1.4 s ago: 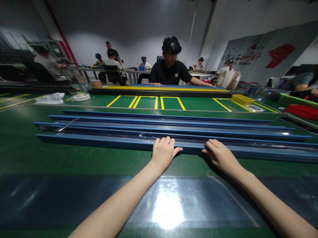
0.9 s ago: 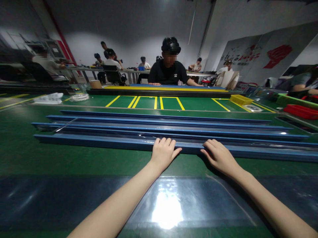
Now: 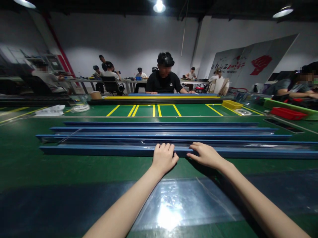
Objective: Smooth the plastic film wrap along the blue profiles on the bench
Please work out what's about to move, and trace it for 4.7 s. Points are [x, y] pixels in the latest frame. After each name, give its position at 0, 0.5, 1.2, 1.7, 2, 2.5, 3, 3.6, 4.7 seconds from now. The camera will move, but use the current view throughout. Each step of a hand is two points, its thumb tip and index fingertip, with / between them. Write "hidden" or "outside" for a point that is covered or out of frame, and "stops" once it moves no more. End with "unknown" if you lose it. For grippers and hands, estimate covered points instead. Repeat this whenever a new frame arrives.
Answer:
long blue channel profile with plastic film: [186, 149] [190, 149] [192, 148] [198, 148] [195, 148] stops
right hand: [187, 154]/[189, 151] [180, 154]/[180, 150] [191, 150]/[193, 152] [203, 151]/[207, 151] [196, 154]/[197, 150] stops

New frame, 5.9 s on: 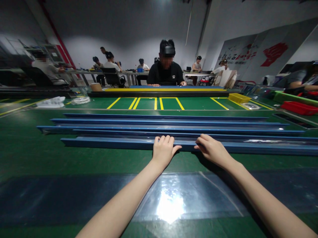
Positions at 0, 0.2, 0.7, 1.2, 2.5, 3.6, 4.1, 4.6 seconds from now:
long blue channel profile with plastic film: [196, 142] [196, 142] [201, 143] [206, 143] stops
right hand: [196, 145]/[197, 147] [197, 145]/[198, 147] [204, 145]/[206, 148] [208, 148]/[214, 146] [198, 146]/[200, 148] stops

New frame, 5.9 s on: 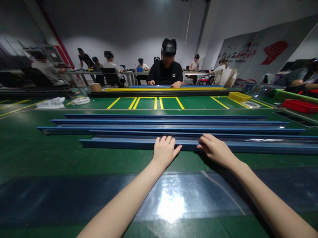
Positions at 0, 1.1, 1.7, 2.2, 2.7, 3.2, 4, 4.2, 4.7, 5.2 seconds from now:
long blue channel profile with plastic film: [206, 143] [210, 144] [215, 144] [217, 144] [219, 144] [214, 144] [200, 147] [197, 147] stops
left hand: [181, 146]/[174, 144] [182, 147]/[175, 145] [182, 147]/[174, 147] [182, 147]/[174, 147] [181, 145]/[170, 144] [162, 150]/[154, 147] [141, 152]/[135, 149] [140, 151]/[135, 149] [140, 151]/[135, 148] [137, 152]/[132, 148]
right hand: [198, 145]/[201, 147] [206, 144]/[208, 147] [198, 148]/[202, 148] [196, 147]/[197, 150] [194, 148]/[195, 148] [194, 148]/[197, 150] [190, 152]/[193, 149] [190, 151]/[192, 149] [190, 151]/[193, 150] [187, 148]/[190, 146]

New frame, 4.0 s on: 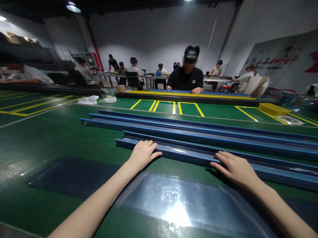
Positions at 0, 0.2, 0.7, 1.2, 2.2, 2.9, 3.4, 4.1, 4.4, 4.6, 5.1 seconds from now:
long blue channel profile with plastic film: [225, 159] [221, 159] [221, 158] [220, 157] [211, 155] stops
left hand: [161, 153]/[155, 150] [160, 153]/[155, 150] [160, 153]/[155, 149] [157, 153]/[153, 149] [155, 151]/[153, 145] [155, 151]/[152, 145] [155, 151]/[152, 145] [151, 149]/[145, 144] [144, 143]/[138, 143] [139, 139]/[134, 141] [148, 146]/[142, 148]
right hand: [212, 163]/[214, 161] [211, 162]/[213, 160] [212, 162]/[213, 161] [208, 158]/[211, 157] [178, 156]/[179, 153] stops

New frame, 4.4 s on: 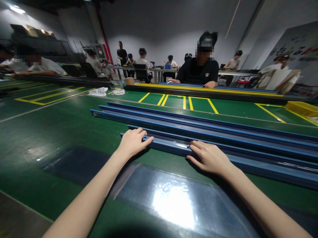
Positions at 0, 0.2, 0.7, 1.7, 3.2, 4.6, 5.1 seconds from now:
long blue channel profile with plastic film: [228, 158] [228, 158] [229, 158] [225, 158] [205, 152] [233, 158] [257, 164]
left hand: [152, 138]/[146, 137] [148, 134]/[142, 135] [157, 141]/[151, 144] [158, 141]/[152, 143] [131, 133]/[133, 136] [148, 134]/[152, 129] [152, 135]/[152, 130]
right hand: [189, 156]/[191, 153] [189, 156]/[191, 153] [190, 156]/[191, 154] [191, 154]/[193, 155] [147, 143]/[151, 144] [242, 151]/[238, 150] [241, 149]/[240, 153]

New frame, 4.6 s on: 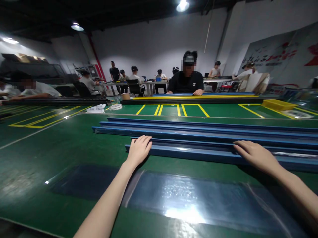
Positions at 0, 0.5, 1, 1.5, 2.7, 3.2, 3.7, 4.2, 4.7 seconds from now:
long blue channel profile with plastic film: [229, 154] [249, 156] [249, 156] [248, 156] [214, 152] [211, 152] [205, 152] [199, 151] [212, 152]
left hand: [152, 142]/[154, 138] [155, 142]/[154, 138] [222, 148]/[214, 147] [225, 148]/[215, 147] [164, 141]/[163, 139] [191, 143]/[187, 143] [222, 147]/[214, 147] [212, 147]/[207, 143] [206, 147]/[203, 141]
right hand: [235, 148]/[233, 147] [235, 145]/[235, 149] [236, 147]/[232, 147] [243, 151]/[237, 146] [241, 151]/[238, 146] [240, 147]/[238, 149] [240, 148]/[236, 147] [235, 148]/[231, 146] [236, 148]/[231, 145]

